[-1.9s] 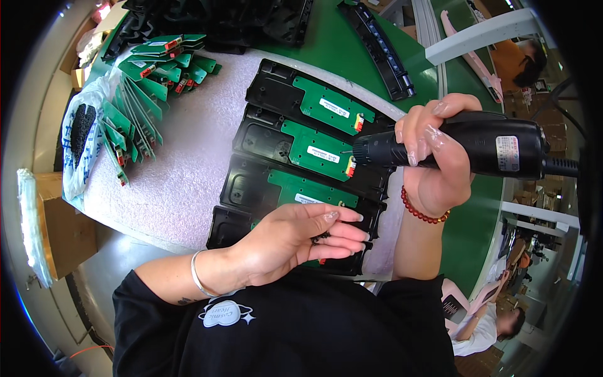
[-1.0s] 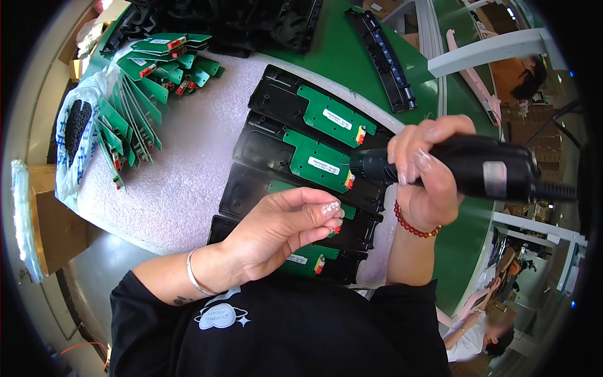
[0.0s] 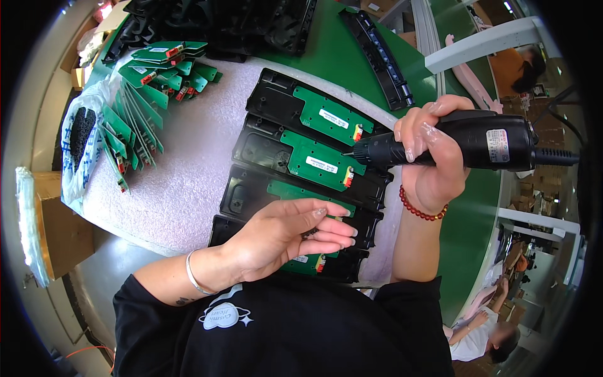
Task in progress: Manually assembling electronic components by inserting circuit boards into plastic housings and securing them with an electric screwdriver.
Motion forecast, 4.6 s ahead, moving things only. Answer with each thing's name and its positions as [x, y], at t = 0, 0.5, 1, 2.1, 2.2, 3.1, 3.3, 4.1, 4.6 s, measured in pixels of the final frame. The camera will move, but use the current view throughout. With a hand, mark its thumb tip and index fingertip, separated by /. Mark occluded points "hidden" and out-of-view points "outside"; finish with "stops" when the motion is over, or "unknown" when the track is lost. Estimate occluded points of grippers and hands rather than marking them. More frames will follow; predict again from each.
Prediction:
black electric screwdriver: [447, 143] [437, 128] [464, 275] [460, 162] [458, 159] [443, 323] [434, 326] [445, 234] [448, 267]
left hand: [324, 206]/[343, 211] [321, 209]/[332, 210] [332, 200]/[342, 204] [339, 247]/[353, 253] [339, 248]/[352, 252] [334, 246]/[346, 247] [332, 248]/[348, 255] [326, 230]/[334, 229] [328, 232]/[338, 231]
right hand: [432, 132]/[436, 104] [411, 119]/[416, 101] [476, 346]/[518, 310] [447, 152]/[452, 133] [445, 149]/[448, 131] outside/[480, 362] outside/[470, 357] [434, 228]/[447, 204] [448, 283]/[474, 255]

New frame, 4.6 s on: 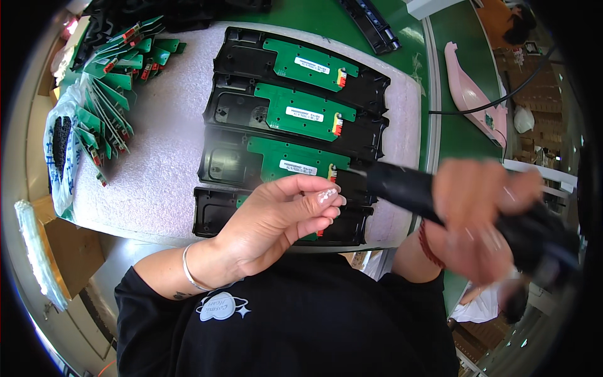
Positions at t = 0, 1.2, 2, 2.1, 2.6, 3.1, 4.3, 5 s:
black electric screwdriver: [466, 211] [423, 131] [433, 289] [431, 245] [424, 161] [453, 239] [421, 208] [427, 313]
left hand: [316, 188]/[328, 185] [308, 209]/[322, 213] [303, 201]/[326, 206] [309, 198]/[334, 206] [309, 223]/[323, 232] [305, 211]/[317, 208] [313, 234]/[333, 238] [299, 208]/[314, 219]
right hand: [470, 233]/[497, 193] [388, 124]/[396, 90] [441, 368]/[493, 343] [435, 315]/[490, 271] [404, 155]/[411, 113] [480, 292]/[522, 249] [398, 207]/[416, 177] outside/[475, 376]

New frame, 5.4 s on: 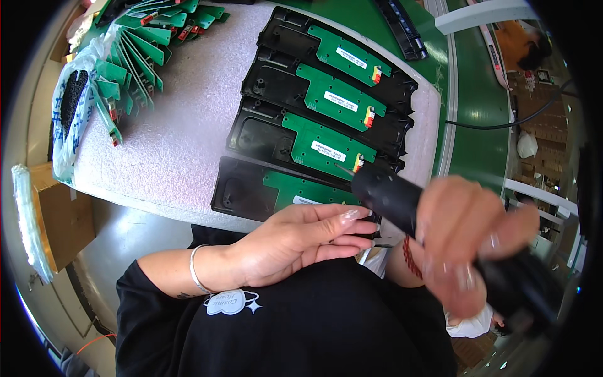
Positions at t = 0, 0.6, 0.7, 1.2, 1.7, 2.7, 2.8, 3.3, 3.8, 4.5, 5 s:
black electric screwdriver: [454, 236] [435, 185] [435, 182] [424, 178] [439, 289] [403, 174] [399, 167] [402, 163] [455, 265] [430, 132] [413, 119]
left hand: [341, 201]/[360, 218] [328, 224]/[339, 229] [329, 228]/[336, 231] [316, 207]/[328, 204] [307, 190]/[321, 197] [313, 215]/[338, 212] [314, 220]/[337, 213] [297, 200]/[311, 196] [304, 184]/[319, 186] [312, 191]/[336, 203] [311, 190]/[323, 193]
right hand: [439, 295]/[493, 254] [413, 198]/[441, 155] [415, 193]/[441, 150] [405, 204]/[438, 158] outside/[502, 369] [393, 185]/[420, 140] [385, 177]/[409, 131] [391, 191]/[428, 134] [481, 364]/[530, 338] [414, 130]/[433, 88] [396, 124]/[408, 82]

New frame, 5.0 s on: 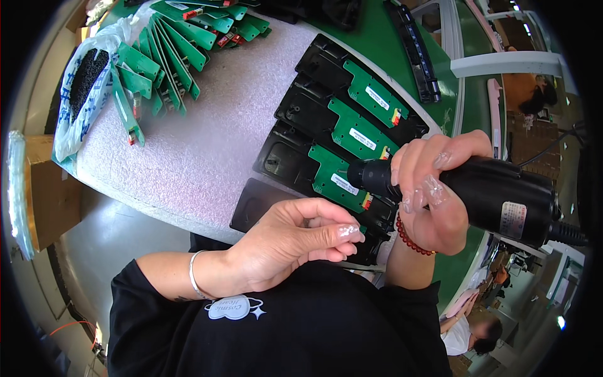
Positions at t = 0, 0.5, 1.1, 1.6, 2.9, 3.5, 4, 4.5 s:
black electric screwdriver: [452, 190] [464, 288] [464, 183] [457, 169] [451, 292] [439, 279] [456, 289] [462, 221]
handful of small black screws: hidden hidden [336, 243] hidden hidden hidden hidden [296, 277]
left hand: [343, 224]/[351, 227] [339, 201]/[350, 212] [345, 217]/[363, 228] [342, 218]/[355, 229] [322, 195]/[343, 208] [323, 192]/[352, 195] [318, 193]/[344, 204] [320, 247]/[339, 262]
right hand: [439, 192]/[455, 160] [478, 360]/[515, 339] [453, 171]/[475, 148] [450, 166]/[460, 133] [463, 372]/[503, 351] [442, 364]/[490, 334] [463, 373]/[505, 337] [481, 257]/[514, 220]

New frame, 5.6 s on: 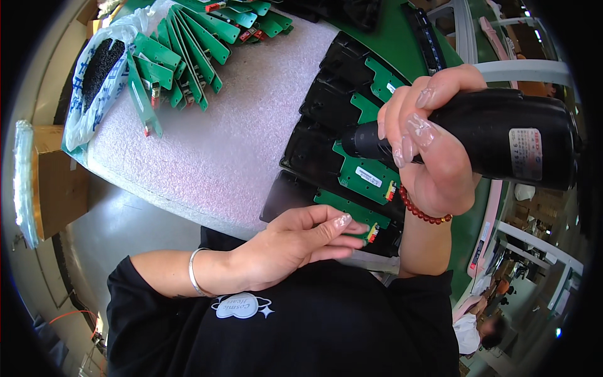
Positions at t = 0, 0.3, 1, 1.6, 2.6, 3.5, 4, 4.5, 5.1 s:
black electric screwdriver: [460, 138] [486, 213] [460, 305] [435, 291] [418, 244] [452, 273] [450, 247] [446, 318] [428, 319]
left hand: [340, 226]/[359, 226] [338, 216]/[358, 215] [336, 224]/[349, 225] [327, 238]/[346, 245] [315, 244]/[326, 242] [336, 237]/[353, 239] [332, 259]/[340, 260] [335, 242]/[346, 242] [343, 244]/[352, 252]
right hand: [421, 119]/[431, 84] [504, 248]/[535, 207] [471, 372]/[506, 353] [434, 360]/[476, 337] [385, 259]/[424, 222] [445, 297]/[479, 272] [433, 247]/[459, 221] [450, 365]/[484, 347] outside/[460, 370]

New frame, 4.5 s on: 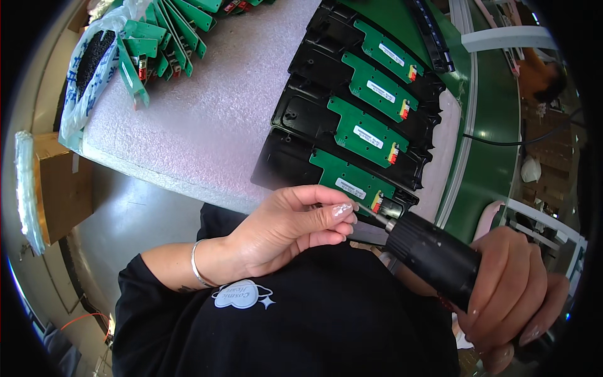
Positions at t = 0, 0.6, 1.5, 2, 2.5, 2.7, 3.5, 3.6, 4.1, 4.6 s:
black electric screwdriver: [475, 280] [451, 286] [459, 252] [463, 231] [452, 214] [457, 216] [442, 256] [439, 247] [421, 257] [444, 295]
handful of small black screws: hidden hidden hidden [327, 244] [322, 242] [320, 242] [312, 239] [309, 244] hidden hidden
left hand: [336, 205]/[348, 205] [345, 207]/[356, 217] [338, 207]/[346, 216] [342, 218]/[360, 227] [331, 224]/[344, 228] [329, 216]/[344, 218] [321, 209]/[346, 221] [314, 216]/[338, 225] [318, 228]/[328, 229] [324, 217]/[333, 217]
right hand: [484, 342]/[524, 314] [457, 366]/[494, 348] unknown

